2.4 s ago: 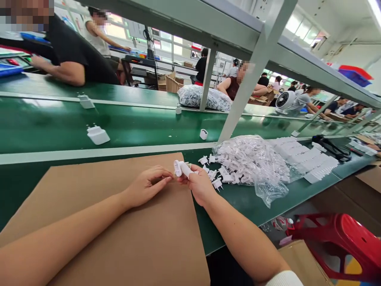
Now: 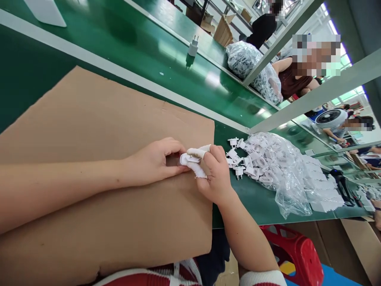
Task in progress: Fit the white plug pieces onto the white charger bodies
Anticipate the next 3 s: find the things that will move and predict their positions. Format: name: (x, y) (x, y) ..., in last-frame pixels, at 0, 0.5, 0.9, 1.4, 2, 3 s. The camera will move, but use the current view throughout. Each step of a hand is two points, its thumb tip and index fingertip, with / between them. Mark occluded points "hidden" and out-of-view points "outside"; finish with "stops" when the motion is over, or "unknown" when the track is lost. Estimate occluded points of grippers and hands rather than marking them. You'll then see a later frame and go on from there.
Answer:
white charger body: (184, 160) (184, 160) (184, 159) (183, 159) (185, 162) (183, 168)
white two-pin plug piece: (191, 160) (191, 158) (191, 157) (190, 157) (192, 165) (186, 176)
left hand: (190, 167)/(186, 161) (190, 166)/(186, 162) (189, 166)/(186, 162) (190, 165)/(187, 160) (180, 160)/(191, 162) (177, 161)/(187, 162)
right hand: (196, 162)/(190, 160) (195, 161)/(190, 155) (196, 161)/(193, 161) (189, 159)/(191, 156) (190, 167)/(189, 153) (187, 174)/(196, 155)

